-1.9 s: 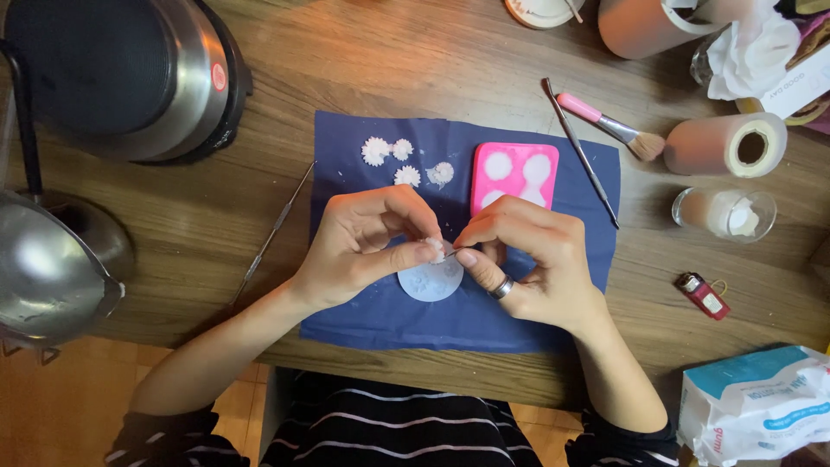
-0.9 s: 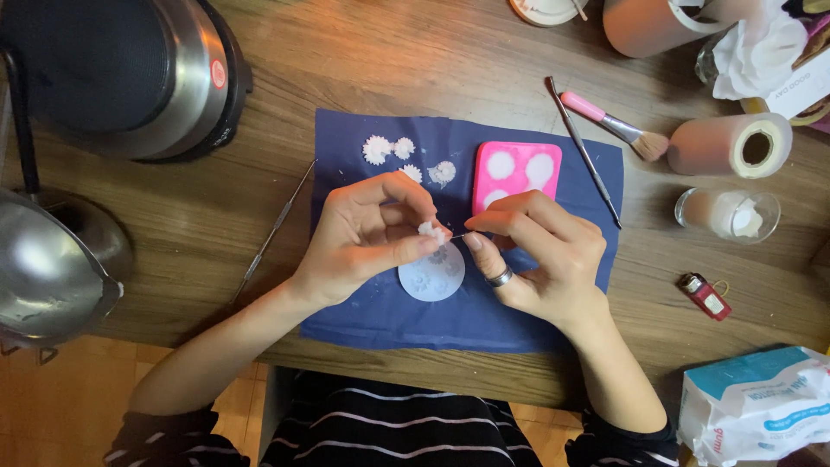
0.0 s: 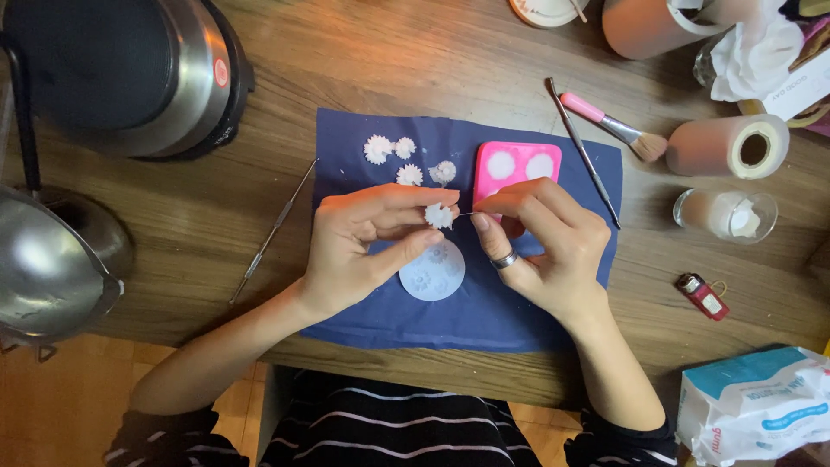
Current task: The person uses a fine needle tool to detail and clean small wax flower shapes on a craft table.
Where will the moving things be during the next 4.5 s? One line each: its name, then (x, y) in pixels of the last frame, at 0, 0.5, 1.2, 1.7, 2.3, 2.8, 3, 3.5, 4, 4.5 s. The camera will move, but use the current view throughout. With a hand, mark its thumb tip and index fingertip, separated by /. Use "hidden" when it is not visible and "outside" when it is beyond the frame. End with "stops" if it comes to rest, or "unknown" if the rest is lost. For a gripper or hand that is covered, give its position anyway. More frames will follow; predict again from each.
small white wax flower: (438, 215) (437, 231) (442, 243) (443, 242) (441, 245) stops
fine metal needle: (466, 214) (466, 228) (466, 238) (466, 238) (463, 238) (462, 240) (463, 240) (459, 244) stops
left hand: (440, 236)/(449, 192) (445, 242)/(447, 211) (444, 259)/(450, 226) (442, 253)/(454, 227) (440, 244)/(453, 230) (438, 246)/(448, 235) stops
right hand: (476, 210)/(479, 215) (478, 220)/(479, 224) (473, 230)/(480, 233) (475, 229)/(479, 235) (472, 226)/(478, 235) (472, 231)/(475, 235) (471, 232)/(474, 236) (472, 237)/(471, 245) (462, 249)/(465, 250) (469, 240)/(468, 242)

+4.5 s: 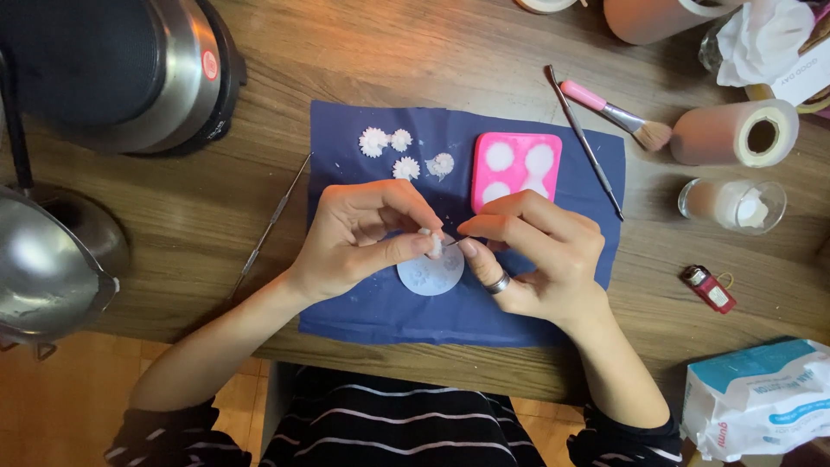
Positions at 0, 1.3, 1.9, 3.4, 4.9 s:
right hand: (465, 235)/(464, 236) (466, 234)/(468, 241) (457, 240)/(461, 247) (450, 255)/(454, 262) (454, 244)/(460, 246)

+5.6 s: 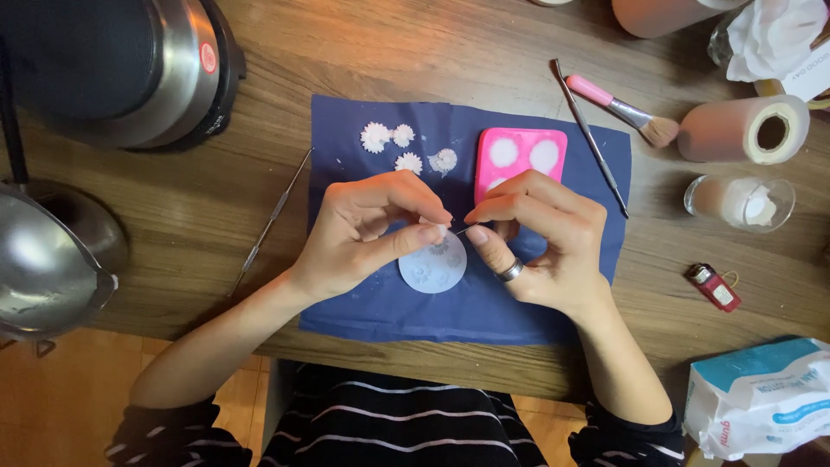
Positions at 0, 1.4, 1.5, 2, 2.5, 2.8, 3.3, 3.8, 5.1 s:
left hand: (439, 231)/(450, 220) (442, 240)/(456, 231) stops
right hand: (468, 225)/(471, 227) (459, 232)/(464, 234) (459, 233)/(464, 232) (461, 231)/(463, 231) (460, 232)/(461, 232) (459, 232)/(461, 232) (459, 233)/(461, 234) (460, 233)/(464, 234) (456, 235)/(459, 239)

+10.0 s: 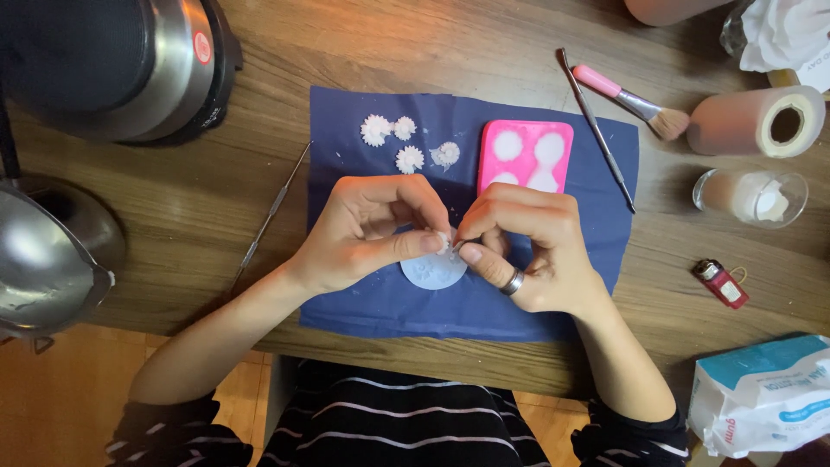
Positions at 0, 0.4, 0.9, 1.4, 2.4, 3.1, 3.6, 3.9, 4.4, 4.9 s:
small white wax flower: (444, 241) (429, 184) (440, 217) (443, 231) (444, 238) (445, 238) (444, 238) (447, 242) (452, 244) (444, 232)
fine metal needle: (459, 244) (475, 234) (479, 208) (467, 227) (464, 228) (463, 230) (461, 233) (462, 237) (463, 249) (470, 227)
left hand: (443, 239)/(451, 234) (431, 194)/(441, 167) (444, 218)/(447, 209) (446, 231)/(442, 226) (447, 236)/(446, 232) (446, 234)/(445, 230) (446, 236)/(441, 234) (448, 240)/(442, 234) (450, 244)/(443, 237) (446, 231)/(443, 219)
right hand: (455, 243)/(460, 250) (475, 233)/(487, 231) (499, 208)/(493, 208) (481, 218)/(476, 217) (482, 220)/(474, 218) (477, 223)/(472, 219) (473, 225)/(471, 229) (473, 230)/(475, 236) (471, 247)/(473, 251) (480, 221)/(484, 218)

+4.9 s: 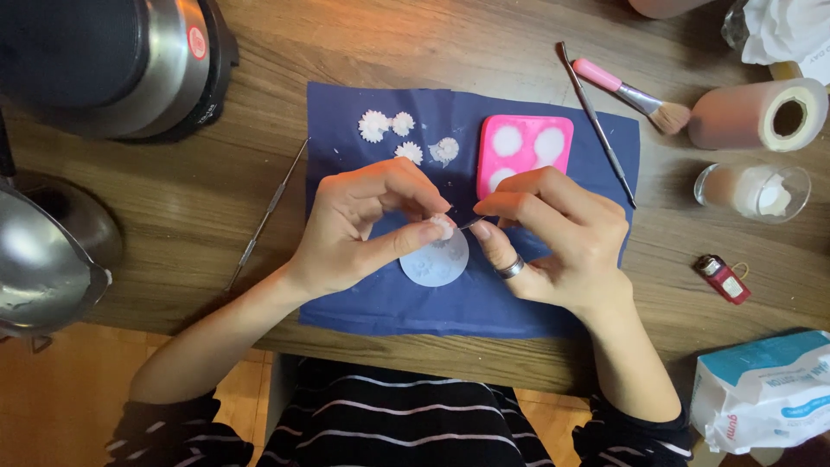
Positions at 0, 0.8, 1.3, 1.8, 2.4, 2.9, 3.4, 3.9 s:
right hand: (478, 217)/(483, 214) (477, 216)/(480, 216) (476, 218)/(481, 215) (475, 220)/(479, 217) (472, 231)/(479, 235) (474, 224)/(477, 224) (472, 223)/(476, 220) (470, 225)/(472, 228)

